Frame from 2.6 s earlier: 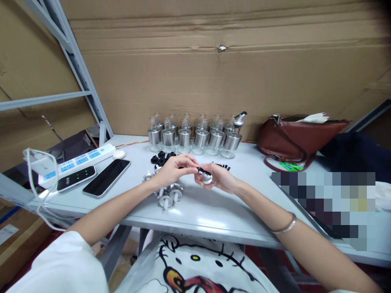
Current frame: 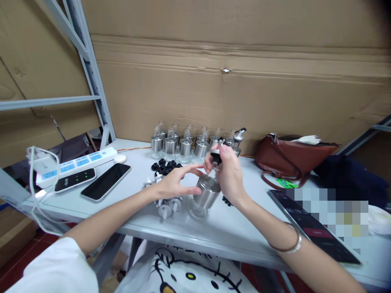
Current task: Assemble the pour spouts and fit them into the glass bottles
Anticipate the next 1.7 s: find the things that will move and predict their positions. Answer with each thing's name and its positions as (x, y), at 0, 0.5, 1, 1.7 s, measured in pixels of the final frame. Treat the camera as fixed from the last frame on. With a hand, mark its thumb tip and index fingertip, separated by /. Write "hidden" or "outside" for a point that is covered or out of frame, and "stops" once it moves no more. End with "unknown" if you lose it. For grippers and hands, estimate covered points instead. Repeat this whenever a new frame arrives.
silver pour spout with black lever: (216, 152) (220, 159) (217, 163) (235, 141)
glass bottle with steel sleeve: (205, 193) (205, 194) (205, 194) (214, 172)
left hand: (201, 190)/(206, 170) (203, 204)/(207, 181) (204, 206)/(208, 184) (202, 191)/(205, 162)
right hand: (221, 144)/(215, 152) (224, 160)/(213, 161) (222, 167)/(212, 166) (230, 143)/(230, 142)

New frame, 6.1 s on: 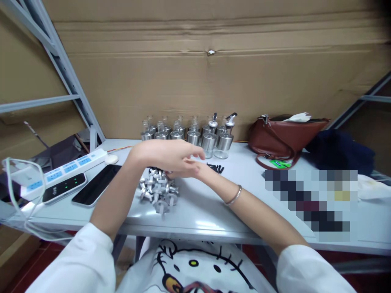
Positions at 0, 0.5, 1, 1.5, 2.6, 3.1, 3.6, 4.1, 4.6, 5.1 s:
silver pour spout body: hidden (184, 163) (190, 164) (187, 155) (188, 159) (185, 156) (187, 154) (191, 152) (201, 141) (199, 141)
small black spout cap: hidden hidden hidden hidden hidden hidden hidden (206, 153) (204, 138) (203, 134)
left hand: (198, 171)/(203, 163) (189, 167)/(179, 160) (191, 168)/(183, 170) (187, 159)/(185, 161) (188, 163)/(188, 161) (186, 164)/(186, 160) (187, 162)/(186, 159) (194, 154)/(194, 152) (204, 145)/(203, 142) (203, 144)/(199, 141)
right hand: (173, 172)/(176, 172) (185, 163)/(188, 166) (198, 161)/(199, 162) (219, 169)/(214, 166) (216, 168)/(215, 164) (219, 188)/(218, 178) (219, 187)/(218, 180) (212, 154)/(203, 154) (202, 142)/(204, 137) (203, 137)/(203, 132)

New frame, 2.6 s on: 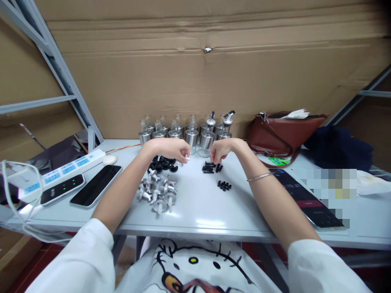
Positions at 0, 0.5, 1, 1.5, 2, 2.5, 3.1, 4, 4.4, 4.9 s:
silver pour spout body: (186, 158) (183, 155) (185, 154) (188, 151) (198, 140) (196, 140) (197, 141) (201, 147) (199, 160) (199, 147)
small black spout cap: hidden hidden hidden (204, 152) (202, 137) (201, 133) (200, 136) (205, 146) (209, 156) (204, 143)
left hand: (186, 163)/(186, 160) (184, 163)/(184, 159) (185, 162)/(184, 158) (192, 153)/(192, 151) (202, 144)/(200, 141) (200, 143)/(197, 140) (202, 143)/(198, 140) (205, 153)/(206, 135) (207, 162)/(214, 131) (186, 145)/(191, 137)
right hand: (215, 167)/(214, 163) (218, 187)/(216, 177) (217, 186)/(217, 179) (210, 153)/(201, 153) (199, 141)/(201, 136) (200, 136)/(201, 131) (199, 143)/(199, 133) (206, 152)/(204, 142) (209, 163)/(192, 152) (203, 154)/(204, 143)

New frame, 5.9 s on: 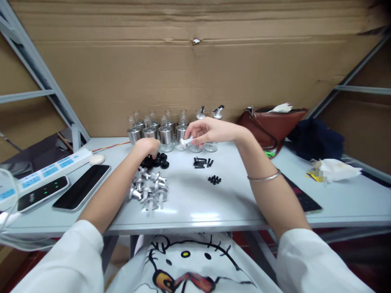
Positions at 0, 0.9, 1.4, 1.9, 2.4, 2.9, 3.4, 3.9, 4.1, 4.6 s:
silver pour spout body: (186, 142) (190, 138) (190, 136) (189, 134) (191, 132) (190, 130) (187, 135) (191, 156) (190, 156) hidden
black ribbed stopper: hidden (176, 130) (178, 135) (181, 134) (185, 131) (183, 130) (181, 133) (186, 157) (187, 156) (188, 159)
left hand: (154, 159)/(156, 155) (177, 135)/(181, 132) (177, 140)/(179, 133) (183, 140)/(181, 133) (186, 139)/(183, 130) (188, 139)/(184, 129) (186, 140)/(186, 132) (185, 163)/(191, 156) (184, 159)/(191, 155) (188, 163)/(192, 158)
right hand: (191, 145)/(188, 141) (190, 141)/(193, 135) (190, 140)/(190, 134) (190, 140)/(190, 130) (191, 137)/(194, 126) (189, 136)/(194, 126) (188, 139)/(189, 134) (188, 163)/(187, 164) (190, 161)/(188, 163) (191, 165)/(182, 160)

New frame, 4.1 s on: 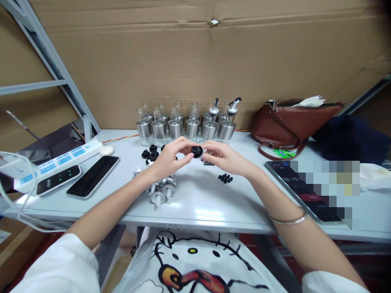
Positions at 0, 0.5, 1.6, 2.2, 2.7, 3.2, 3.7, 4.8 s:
black ribbed stopper: (197, 151) (199, 155) (196, 163) (195, 155) (195, 151) (195, 157) (200, 158) (199, 163)
left hand: (194, 155)/(202, 151) (198, 159)/(202, 154) (197, 168)/(196, 152) (194, 162)/(192, 149) (195, 156)/(193, 144) (194, 163)/(197, 150) (202, 166)/(209, 155) (197, 165)/(204, 160)
right hand: (200, 157)/(197, 158) (200, 161)/(192, 155) (198, 166)/(195, 167) (198, 161)/(191, 156) (197, 155)/(194, 144) (202, 146)/(198, 144) (204, 148)/(199, 142) (218, 157)/(216, 158)

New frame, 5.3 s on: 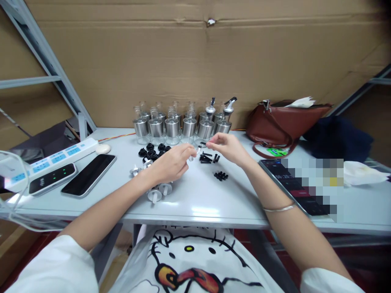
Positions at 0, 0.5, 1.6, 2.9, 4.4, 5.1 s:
silver pour spout body: (194, 155) (190, 163) (188, 165) (187, 163) stops
black spout lever: (203, 144) (195, 161) (193, 164) (194, 162) (195, 164) (194, 160)
left hand: (183, 160)/(195, 159) (197, 169)/(191, 164) (197, 169)/(187, 167) (202, 176)/(190, 156) (204, 175)/(196, 151) (194, 167)/(197, 149)
right hand: (205, 144)/(210, 146) (197, 156)/(198, 159) (194, 159)/(193, 159) (196, 168)/(194, 159) (195, 167)/(195, 160) (195, 168)/(191, 158)

